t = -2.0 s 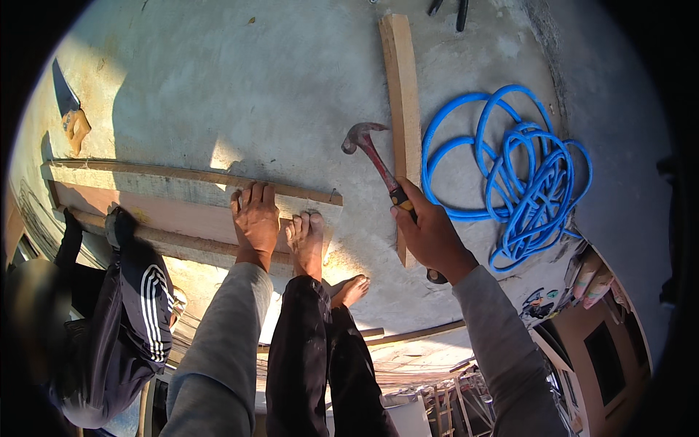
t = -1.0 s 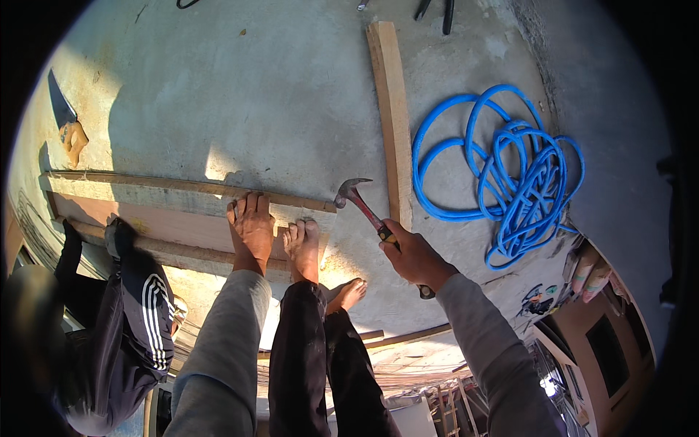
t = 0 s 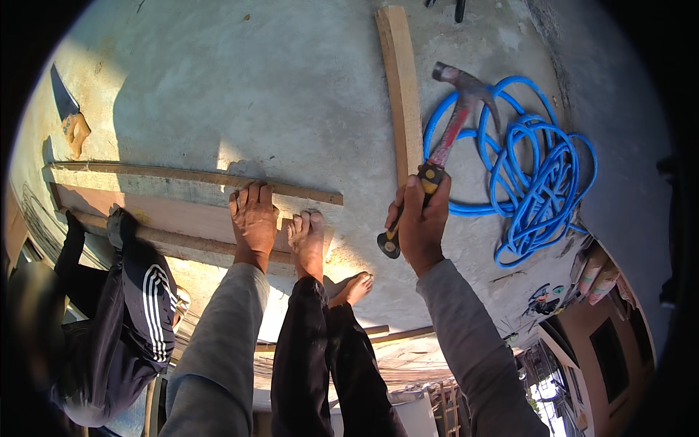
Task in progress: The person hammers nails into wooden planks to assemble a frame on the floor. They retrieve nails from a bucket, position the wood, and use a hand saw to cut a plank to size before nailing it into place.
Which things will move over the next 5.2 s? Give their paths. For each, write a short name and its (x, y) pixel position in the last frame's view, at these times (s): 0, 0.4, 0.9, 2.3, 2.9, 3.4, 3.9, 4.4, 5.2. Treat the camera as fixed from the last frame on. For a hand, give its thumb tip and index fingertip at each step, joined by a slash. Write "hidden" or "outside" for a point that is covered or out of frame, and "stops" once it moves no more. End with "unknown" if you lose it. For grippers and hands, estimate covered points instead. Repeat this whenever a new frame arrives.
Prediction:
claw hammer with red and black handle: (438, 162) (402, 191) (376, 211) (502, 342) (586, 314) (666, 177) outside (159, 1) (142, 12)
short squared wooden beam: (406, 122) (406, 122) (406, 122) (415, 235) (263, 421) (68, 345) hidden (83, 137) (139, 121)
left hand: (273, 210)/(266, 185) (274, 212)/(267, 186) (273, 209)/(267, 187) (389, 249)/(377, 233) (320, 414)/(276, 377) (217, 413)/(189, 379) (103, 299)/(84, 298) (104, 161)/(91, 162) (132, 141)/(115, 144)
right hand: (413, 193)/(415, 186) (408, 200)/(408, 196) (378, 226)/(389, 218) (495, 350)/(490, 359) (573, 362)/(575, 359) unknown

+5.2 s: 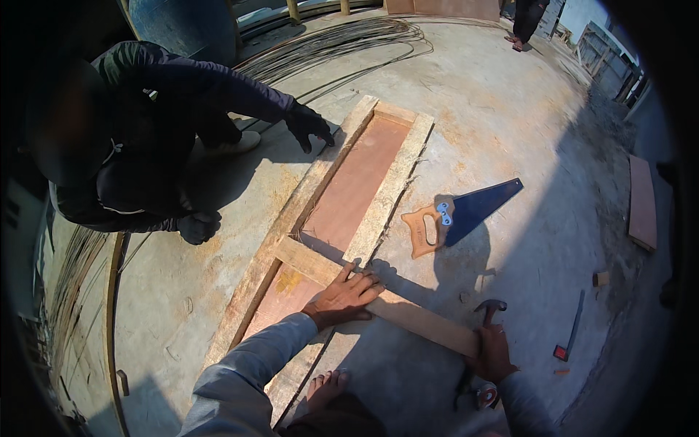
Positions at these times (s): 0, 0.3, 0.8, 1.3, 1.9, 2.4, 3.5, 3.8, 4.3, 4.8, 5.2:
short squared wooden beam: (384, 304) (379, 300) (383, 305) (391, 312) (391, 316) (418, 266) (382, 231) stops
hand saw with blue blade and wooden handle: (463, 215) (463, 215) (463, 215) (463, 215) (463, 215) (463, 215) (477, 273) (386, 321) (366, 319) stops
left hand: (369, 306)/(380, 283) (365, 312)/(374, 276) (322, 288)/(332, 261) (317, 289)/(330, 267) (312, 292)/(329, 272) (328, 295)/(327, 269) (324, 281)/(318, 261) (326, 275)/(319, 255) stops
right hand: (467, 357)/(477, 330) (467, 348)/(477, 326) (471, 351)/(475, 327) (471, 357)/(475, 331) (472, 361)/(475, 333) (503, 264)/(509, 235) (482, 374)/(498, 365) (423, 408)/(438, 398) (403, 403)/(416, 392) stops

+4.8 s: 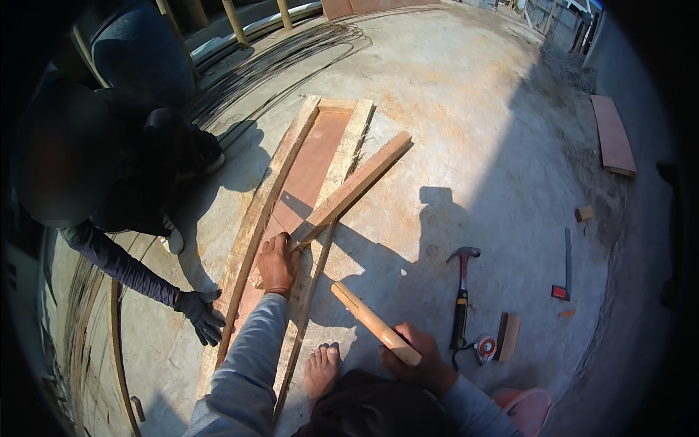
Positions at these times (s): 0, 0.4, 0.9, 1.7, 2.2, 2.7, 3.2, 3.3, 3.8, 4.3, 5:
short squared wooden beam: (333, 204) (333, 205) (331, 204) (326, 224) (326, 227) (327, 225) (324, 226) (323, 226) (307, 227) (312, 227) (325, 228)
hand saw with blue blade and wooden handle: (323, 273) (324, 274) (350, 284) (343, 290) (334, 284) (367, 291) (348, 282) (348, 287) (353, 293) (367, 284) (364, 275)
left hand: (296, 254)/(286, 236) (294, 253)/(285, 236) (294, 252)/(282, 234) (291, 268)/(294, 271) (292, 265)/(292, 277) (294, 262)/(292, 273) (290, 262)/(292, 276) (290, 263)/(289, 276) (284, 258)/(285, 275) (290, 260)/(287, 267) (298, 266)/(297, 266)
right hand: (382, 349)/(389, 337) (379, 351)/(387, 340) (415, 365)/(422, 349) (412, 349)/(416, 333) (403, 340)/(407, 324) (458, 354)/(459, 336) (412, 339)/(417, 324) (416, 342)/(420, 328) (431, 347)/(435, 336) (450, 323)/(448, 309) (439, 313)/(438, 296)

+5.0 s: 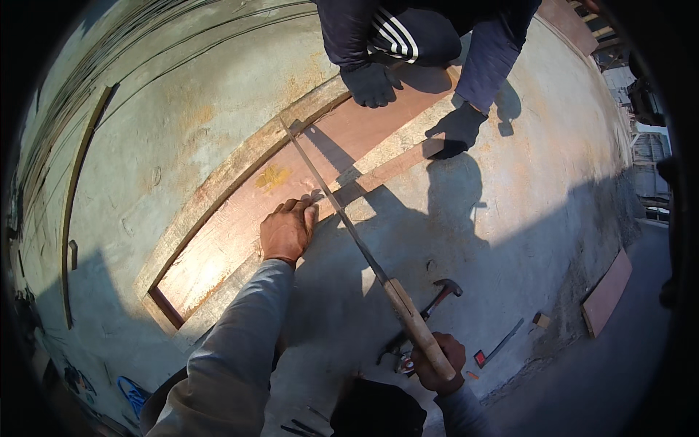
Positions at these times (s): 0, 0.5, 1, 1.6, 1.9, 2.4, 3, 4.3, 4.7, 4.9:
hand saw with blue blade and wooden handle: (374, 265) (362, 266) (359, 273) (354, 268) (355, 274) (349, 273) (356, 297) (343, 268) (343, 261) (360, 287)
left hand: (312, 205)/(309, 199) (307, 199)/(303, 202) (309, 196)/(299, 201) (309, 199)/(300, 204) (309, 200)/(299, 204) (307, 200)/(296, 203) (300, 199)/(288, 200) (305, 224)/(294, 199) (307, 222)/(291, 205) (305, 223)/(288, 206)
right hand: (413, 351)/(424, 342) (391, 349)/(401, 337) (389, 352)/(397, 342) (388, 355)/(397, 345) (390, 354)/(397, 346) (390, 360)/(393, 353) (390, 376)/(399, 363) (372, 355)/(381, 330) (379, 346)/(385, 330) (391, 363)/(398, 346)

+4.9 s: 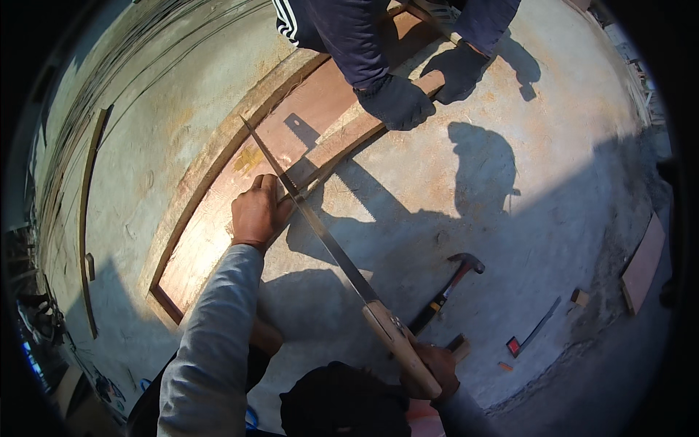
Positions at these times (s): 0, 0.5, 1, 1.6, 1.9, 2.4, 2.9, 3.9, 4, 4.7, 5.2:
hand saw with blue blade and wooden handle: (345, 267) (323, 241) (283, 189) (328, 257) (282, 181) (307, 225) (344, 273) (299, 210) (283, 180) (316, 235) (291, 192)
right hand: (389, 358)/(395, 338) (364, 332)/(373, 314) (341, 303)/(344, 281) (372, 348)/(381, 337) (340, 308)/(351, 289) (353, 324)/(363, 311) (379, 351)/(390, 341) (343, 307)/(354, 295) (328, 297)/(339, 278) (360, 325)/(370, 315) (347, 309)/(357, 297)

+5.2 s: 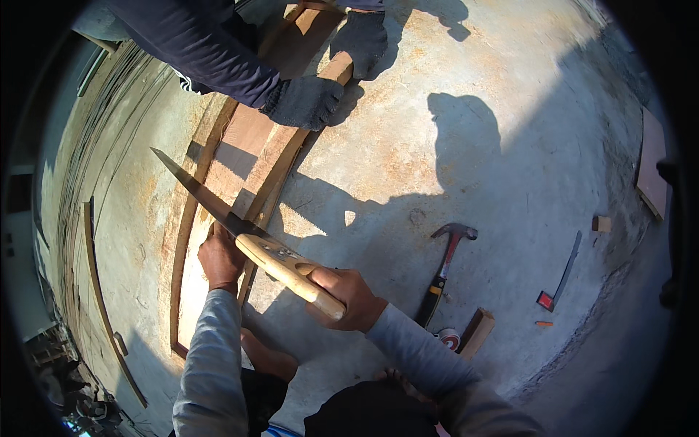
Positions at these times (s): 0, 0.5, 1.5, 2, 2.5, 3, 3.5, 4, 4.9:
hand saw with blue blade and wooden handle: (239, 227) (257, 242) (312, 277) (285, 254) (246, 230) (268, 245) (329, 285) (314, 274) (342, 294)
right hand: (331, 321)/(335, 306) (333, 325)/(336, 309) (366, 330)/(371, 322) (356, 320)/(358, 313) (331, 315)/(337, 304) (348, 320)/(350, 310) (377, 337)/(379, 330) (374, 334)/(375, 323) (396, 354)/(398, 341)

